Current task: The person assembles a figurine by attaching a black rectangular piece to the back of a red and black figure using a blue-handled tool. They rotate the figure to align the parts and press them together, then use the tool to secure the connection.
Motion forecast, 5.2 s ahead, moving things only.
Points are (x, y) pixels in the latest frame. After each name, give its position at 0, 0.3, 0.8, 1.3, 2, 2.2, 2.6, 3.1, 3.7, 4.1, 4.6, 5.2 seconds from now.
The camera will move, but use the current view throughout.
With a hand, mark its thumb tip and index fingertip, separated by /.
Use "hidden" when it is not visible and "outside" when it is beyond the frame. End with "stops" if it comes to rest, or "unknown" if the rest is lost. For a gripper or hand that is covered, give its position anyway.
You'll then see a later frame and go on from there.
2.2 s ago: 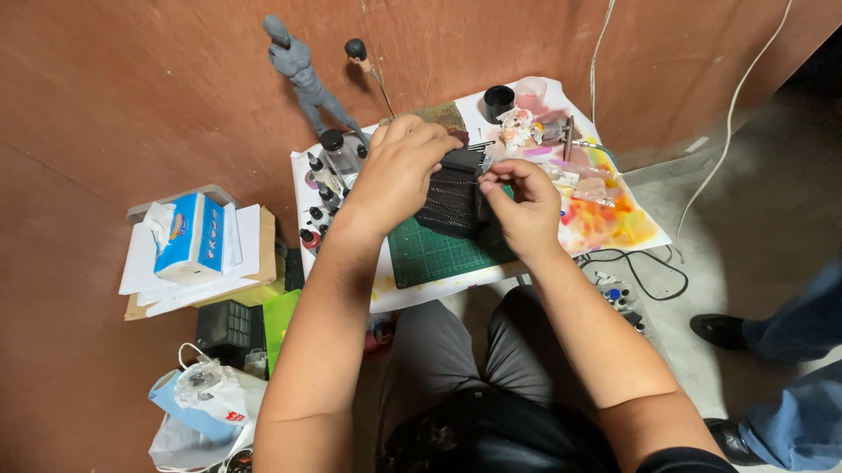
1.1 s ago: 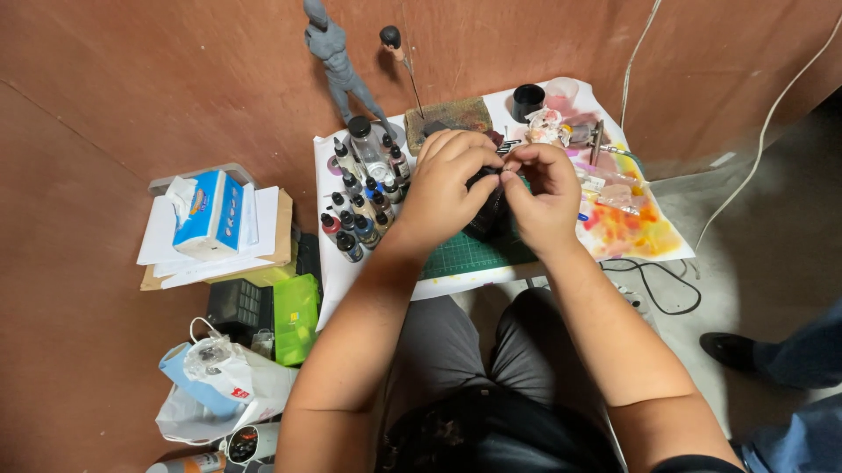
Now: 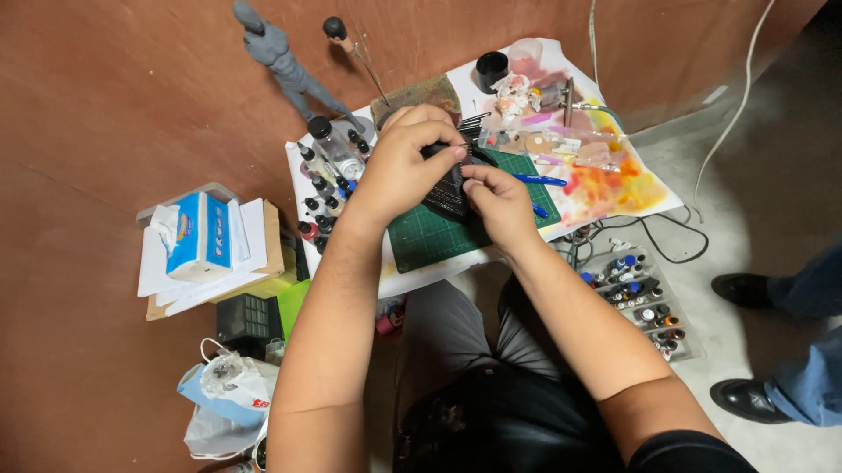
red and black chained figurine with black backdrop: (449, 184) (450, 184) (448, 187) (444, 197) (442, 197) (441, 197) (442, 198) (440, 196) (438, 200) stops
right hand: (470, 184)/(462, 172) (467, 172)/(458, 162) (457, 161)/(460, 158) (463, 168)/(463, 171) (458, 155)/(458, 160) (455, 152)/(456, 158) (453, 154)/(459, 157) (459, 157)/(461, 158) (461, 162)/(458, 170) (459, 161)/(458, 169) (452, 159)/(453, 169) (462, 152)/(463, 157)

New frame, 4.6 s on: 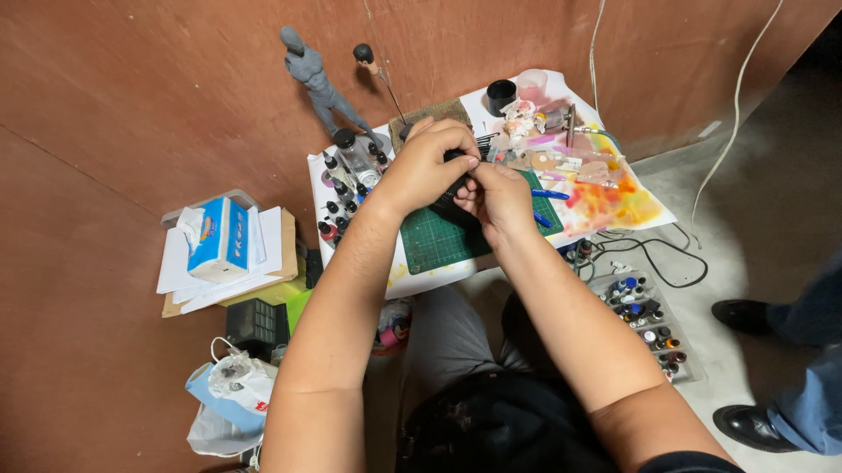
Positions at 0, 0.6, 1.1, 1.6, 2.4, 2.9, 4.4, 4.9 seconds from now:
red and black chained figurine with black backdrop: (451, 197) (451, 196) (459, 196) (461, 197) (447, 206) (447, 207) (445, 181) (442, 178)
left hand: (477, 162)/(475, 159) (475, 161)/(474, 157) (477, 160)/(475, 158) (476, 162)/(474, 161) (471, 163)/(468, 163) (470, 165)/(465, 166) (442, 178)/(448, 173) (446, 194)/(451, 190)
right hand: (469, 164)/(469, 172) (478, 157)/(479, 162) (477, 184)/(472, 168) (480, 182)/(479, 174) (474, 187)/(475, 178) (469, 169)/(470, 168) (457, 178)/(471, 166) (460, 180)/(472, 164)

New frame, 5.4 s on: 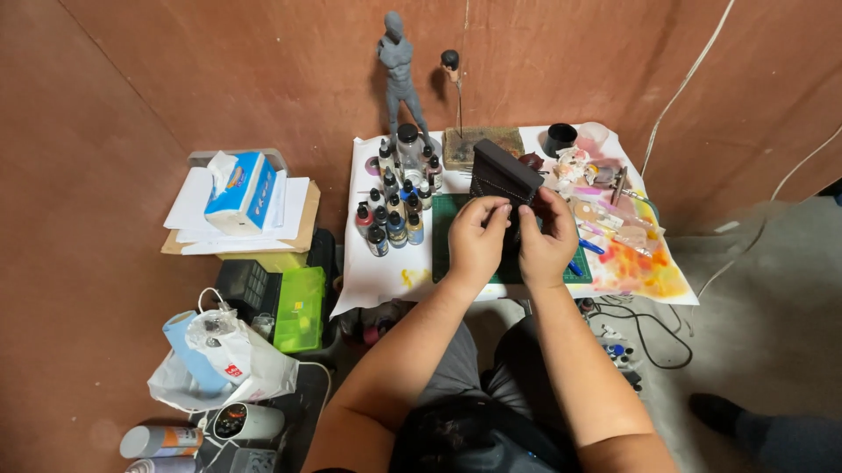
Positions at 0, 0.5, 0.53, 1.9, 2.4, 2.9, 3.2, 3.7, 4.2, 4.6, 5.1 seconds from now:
red and black chained figurine with black backdrop: (507, 194) (506, 195) (505, 194) (501, 196) (507, 198) (518, 218) (516, 216) (525, 219) (525, 218) (536, 204) (541, 197)
left hand: (503, 207)/(506, 203) (514, 210)/(516, 205) (514, 210)/(516, 205) (517, 208)/(521, 208) (516, 210)/(512, 205) (515, 217)/(534, 175) (518, 212)/(537, 173) (532, 200)/(537, 168) (531, 199)/(537, 174) (538, 198)/(542, 172) (539, 197)/(544, 172)
right hand: (525, 209)/(544, 191) (541, 190)/(547, 185) (539, 189)/(546, 184) (523, 211)/(526, 211) (535, 203)/(534, 207) (543, 197)/(542, 200) (543, 193)/(536, 195) (542, 191)/(535, 192) (540, 195)/(539, 194) (535, 203)/(534, 196) (529, 203)/(528, 196)

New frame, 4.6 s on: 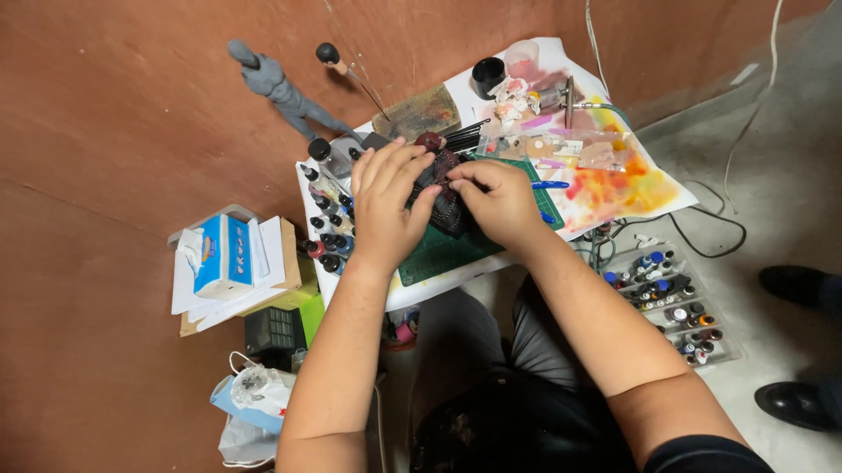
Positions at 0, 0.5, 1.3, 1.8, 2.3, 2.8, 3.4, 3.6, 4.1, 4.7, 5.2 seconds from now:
red and black chained figurine with black backdrop: (442, 192) (443, 182) (434, 188) (434, 193) (432, 194) (433, 195) (435, 196) (433, 195) (432, 200) (435, 201) (425, 200)
right hand: (455, 181)/(449, 176) (450, 182)/(446, 176) (438, 169)/(435, 164) (446, 164)/(441, 155) (439, 180)/(430, 168) (445, 180)/(441, 174) (445, 185)/(436, 160) (439, 176)/(433, 183) (432, 176)/(430, 169) (437, 183)/(443, 181) (428, 188)/(434, 186)

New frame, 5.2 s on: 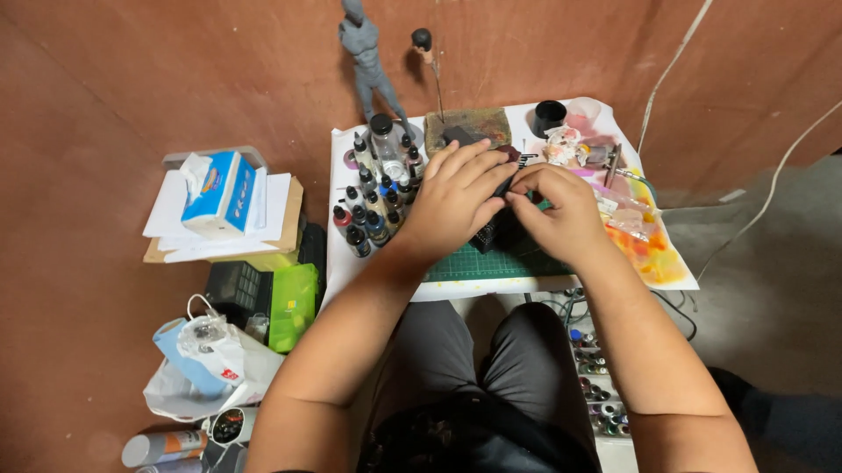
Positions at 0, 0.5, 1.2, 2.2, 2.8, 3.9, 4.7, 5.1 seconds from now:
red and black chained figurine with black backdrop: (499, 204) (491, 208) (484, 205) (491, 206) (505, 202) (547, 196) (521, 192) (511, 189)
left hand: (508, 199)/(516, 166) (499, 210)/(510, 164) (500, 205)/(504, 162) (497, 189)/(495, 190) (486, 181)/(483, 188) (498, 172)/(498, 176) (462, 157)/(459, 161) (444, 151)/(447, 156)
right hand: (507, 193)/(514, 194) (504, 191)/(509, 190) (504, 180)/(503, 180) (548, 168)/(547, 168) (513, 239)/(516, 237) (486, 356)/(483, 349) (533, 313)/(532, 306) (573, 249)/(570, 244)

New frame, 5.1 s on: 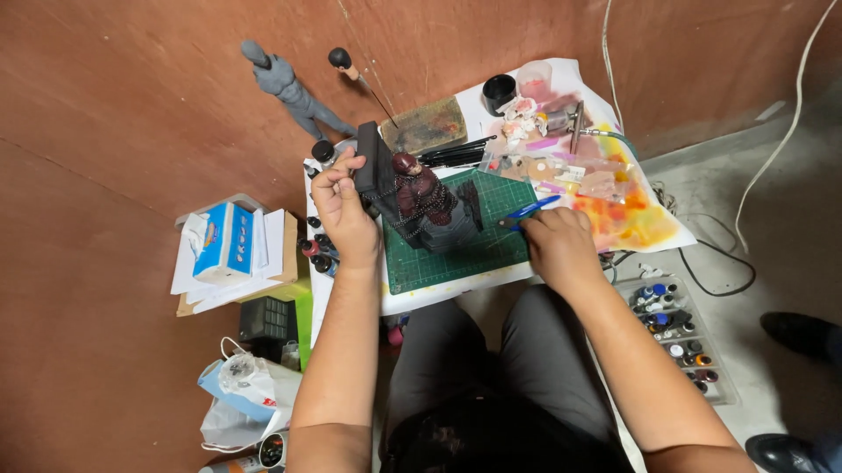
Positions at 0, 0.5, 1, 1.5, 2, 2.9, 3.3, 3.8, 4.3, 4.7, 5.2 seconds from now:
blue-handled cutters: (525, 215) (557, 210) stops
left hand: (341, 177)/(344, 181) (330, 161)/(331, 161) (334, 142)/(341, 143) (340, 145)/(344, 143) (343, 153)/(344, 155) (341, 153)/(344, 156) (343, 153)/(344, 154) (352, 145)/(356, 144) (364, 138)/(365, 143) (356, 135)/(362, 143) (357, 141)/(361, 146)
right hand: (529, 233)/(525, 228) (500, 226)/(498, 216) (478, 215)/(478, 201) (477, 216)/(473, 208) (478, 216)/(475, 210) (479, 217)/(475, 213) (479, 216)/(476, 212) (480, 216)/(476, 212) (477, 218)/(474, 215) (472, 223)/(470, 218) (471, 233)/(466, 231)

